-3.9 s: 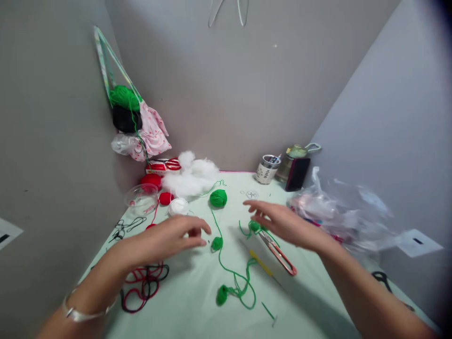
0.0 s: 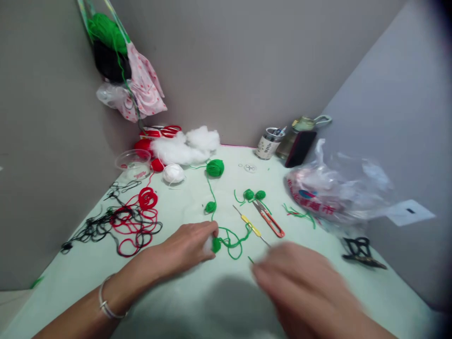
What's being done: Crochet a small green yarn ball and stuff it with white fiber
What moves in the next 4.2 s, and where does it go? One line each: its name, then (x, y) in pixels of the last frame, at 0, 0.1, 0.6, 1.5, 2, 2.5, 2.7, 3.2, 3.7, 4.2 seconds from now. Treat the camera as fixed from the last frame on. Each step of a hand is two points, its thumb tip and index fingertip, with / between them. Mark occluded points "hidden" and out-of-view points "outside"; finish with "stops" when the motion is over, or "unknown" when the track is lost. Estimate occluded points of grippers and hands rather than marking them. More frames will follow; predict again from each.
small green crocheted ball with yarn tail: (215, 245) (216, 245) (223, 229) (228, 236) (222, 238) (224, 220) (223, 221) (223, 222) (237, 226) (225, 215)
tuft of white fiber stuffing: (208, 247) (207, 246) (203, 240) (205, 244) (221, 224) (207, 224) (206, 226) (204, 217) (222, 225) (217, 229)
left hand: (214, 255)/(218, 242) (216, 252)/(220, 241) (222, 235)/(222, 228) (227, 234)/(227, 224) (229, 223)/(236, 219) (227, 221)/(215, 225) (224, 223)/(217, 224) (216, 203)/(215, 203) (223, 220)/(230, 216) (227, 226)/(220, 217)
right hand: (238, 267)/(225, 256) (225, 258)/(214, 235) (224, 239)/(226, 240) (231, 244)/(235, 247) (224, 234)/(232, 245) (228, 222)/(239, 235) (227, 226)/(237, 238) (223, 224)/(231, 236) (226, 228)/(232, 234) (226, 219)/(231, 232)

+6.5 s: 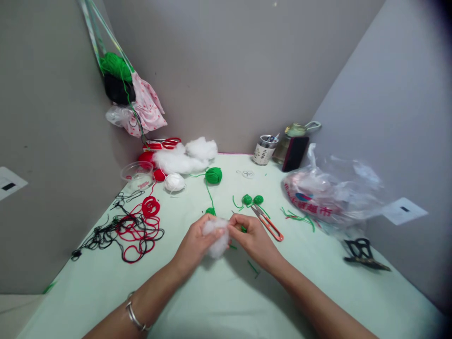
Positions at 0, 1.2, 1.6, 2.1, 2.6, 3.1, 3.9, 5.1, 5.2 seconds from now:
tuft of white fiber stuffing: (216, 237) (211, 240) (217, 245) (212, 243) (216, 244) (213, 248) (213, 248) (215, 248) (217, 249)
left hand: (227, 227)/(221, 227) (222, 230)/(215, 229) (225, 228)/(218, 228) (221, 230)/(213, 228) (223, 228)/(222, 223) (219, 230)/(212, 229) (221, 229)/(213, 229) (225, 227)/(216, 230) (226, 227)/(218, 231)
right hand: (227, 227)/(231, 236) (223, 236)/(228, 244) (226, 232)/(234, 238) (221, 239)/(228, 246) (228, 229)/(235, 239) (223, 234)/(230, 247) (222, 239)/(224, 251) (225, 233)/(232, 240) (226, 231)/(234, 238)

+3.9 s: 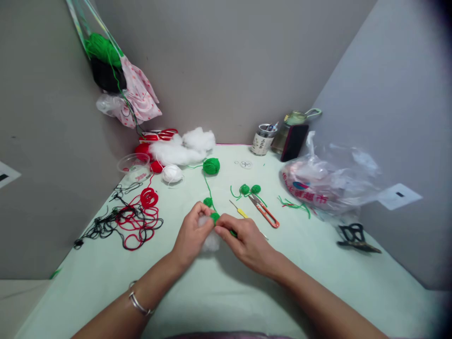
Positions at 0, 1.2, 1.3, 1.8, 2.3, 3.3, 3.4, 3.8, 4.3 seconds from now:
small green crocheted ball with yarn tail: (215, 218) (218, 214) (220, 214) (215, 219) (223, 210) (222, 212) (221, 213) (214, 217) (221, 215)
left hand: (217, 217)/(209, 217) (221, 214)/(212, 218) (222, 215)/(214, 219) (222, 217)/(210, 221) (216, 208)/(218, 212) (220, 215)/(216, 217) (222, 215)/(215, 217) (220, 216)/(209, 217) (222, 217)/(215, 219)
right hand: (218, 225)/(220, 237) (221, 220)/(228, 226) (223, 218)/(230, 225) (221, 231)/(226, 235) (226, 218)/(233, 224) (223, 218)/(231, 225) (223, 217)/(230, 225) (221, 229)/(223, 234) (223, 219)/(229, 225)

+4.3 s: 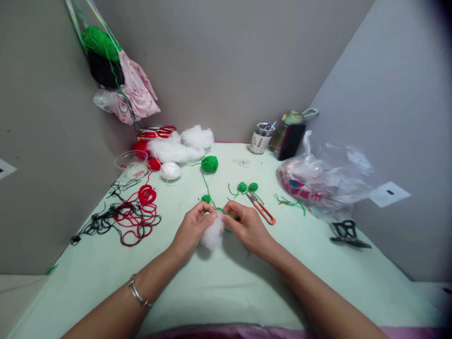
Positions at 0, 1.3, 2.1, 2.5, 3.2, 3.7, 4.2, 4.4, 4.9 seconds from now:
tuft of white fiber stuffing: (213, 233) (214, 234) (212, 231) (209, 238) (211, 236) (221, 226) (214, 239) (218, 236) (211, 237)
right hand: (221, 215)/(227, 221) (222, 217)/(232, 225) (221, 216)/(228, 224) (218, 222)/(223, 231) (220, 222)/(222, 229) (224, 214)/(229, 221) (219, 223)/(219, 232) (219, 220)/(224, 228) (217, 226)/(217, 233)

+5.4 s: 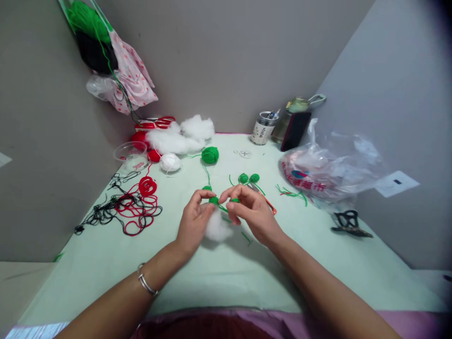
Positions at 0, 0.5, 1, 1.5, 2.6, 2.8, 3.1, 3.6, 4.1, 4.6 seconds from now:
tuft of white fiber stuffing: (218, 225) (223, 218) (219, 224) (222, 222) (223, 218) (211, 216) (223, 220) (226, 224) (225, 221) (220, 225)
right hand: (224, 202)/(230, 204) (223, 201)/(228, 211) (221, 209)/(222, 217) (223, 206)/(233, 214) (224, 211)/(226, 217) (222, 215)/(224, 219) (220, 201)/(224, 212) (221, 204)/(226, 213) (221, 205)/(228, 211) (222, 215)/(221, 216)

